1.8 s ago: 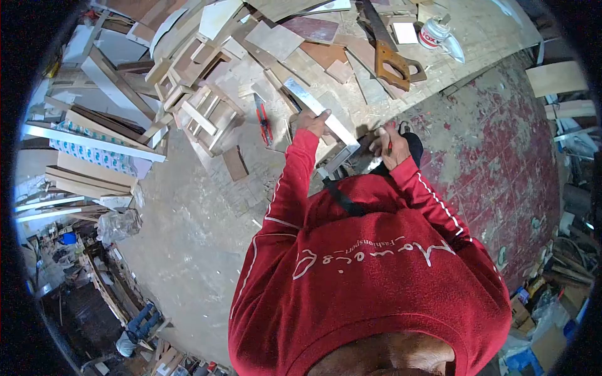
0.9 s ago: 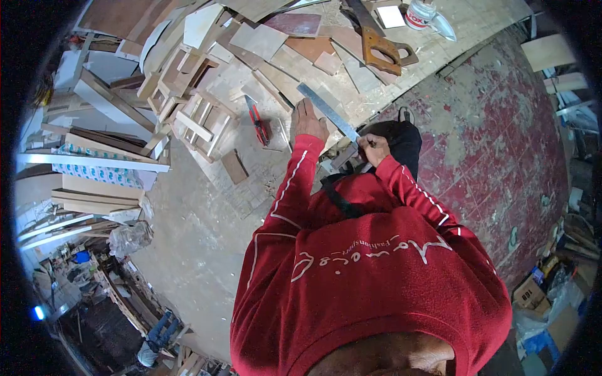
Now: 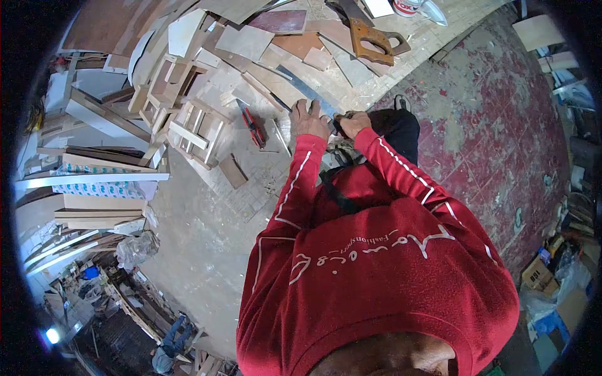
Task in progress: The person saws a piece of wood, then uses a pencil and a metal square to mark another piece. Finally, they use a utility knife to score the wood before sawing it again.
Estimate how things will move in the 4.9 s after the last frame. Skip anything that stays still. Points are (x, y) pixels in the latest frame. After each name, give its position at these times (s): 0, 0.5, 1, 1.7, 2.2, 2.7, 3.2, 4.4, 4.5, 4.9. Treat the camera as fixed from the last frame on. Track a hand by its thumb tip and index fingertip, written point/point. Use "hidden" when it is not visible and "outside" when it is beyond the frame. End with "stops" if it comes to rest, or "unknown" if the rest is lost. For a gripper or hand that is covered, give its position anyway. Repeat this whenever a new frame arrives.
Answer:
red pencil: (346, 116) (346, 119) (344, 118) (344, 120) (344, 120) (344, 120) (344, 121) (350, 102) (349, 101) (345, 102)
right hand: (333, 117)/(346, 122) (336, 115)/(340, 127) (333, 114)/(338, 128) (332, 116)/(337, 127) (333, 115)/(334, 125) (334, 115)/(335, 126) (333, 116)/(335, 126) (335, 97)/(333, 98) stops

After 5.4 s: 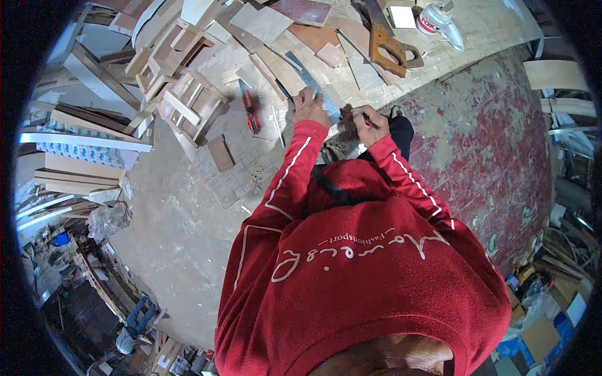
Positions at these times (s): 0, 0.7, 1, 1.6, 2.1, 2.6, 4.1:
metal try square: (313, 86) (312, 84) (311, 84) (312, 87) (313, 87) (316, 89) (267, 51)
red pencil: (370, 122) (348, 100) (350, 101) (364, 123) (358, 112) (351, 108) (244, 90)
left hand: (322, 116)/(320, 95) (323, 117)/(322, 96) (324, 118)/(321, 95) (324, 115)/(320, 96) (325, 114)/(319, 95) (324, 131)/(326, 117) (276, 96)/(279, 81)
right hand: (356, 113)/(355, 112) (335, 93)/(335, 92) (336, 95)/(336, 94) (351, 115)/(353, 116) (350, 119)/(350, 113) (348, 121)/(342, 103) (360, 90)/(364, 101)

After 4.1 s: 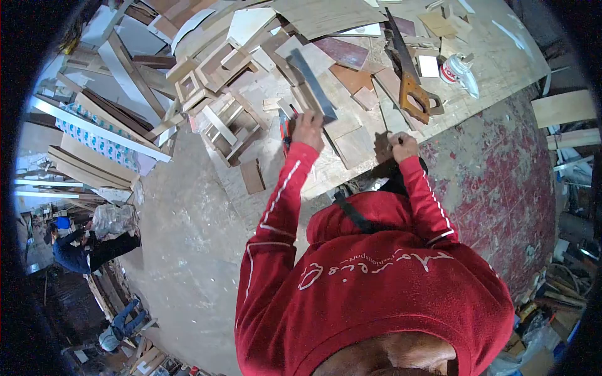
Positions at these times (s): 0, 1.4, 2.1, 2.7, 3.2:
metal try square: (314, 87) (297, 68) stops
red pencil: (285, 120) (302, 120) stops
hand saw with orange wooden handle: (407, 73) (409, 74) (431, 90) (421, 158) (407, 191)
left hand: (315, 131)/(320, 117) (362, 157)/(359, 135) (359, 153)/(356, 135) (356, 154)/(351, 134) (358, 151)/(351, 132)
right hand: (389, 133)/(391, 144) (409, 116)/(416, 103) (430, 126)/(435, 122) (438, 202)/(438, 198) (423, 227)/(423, 230)

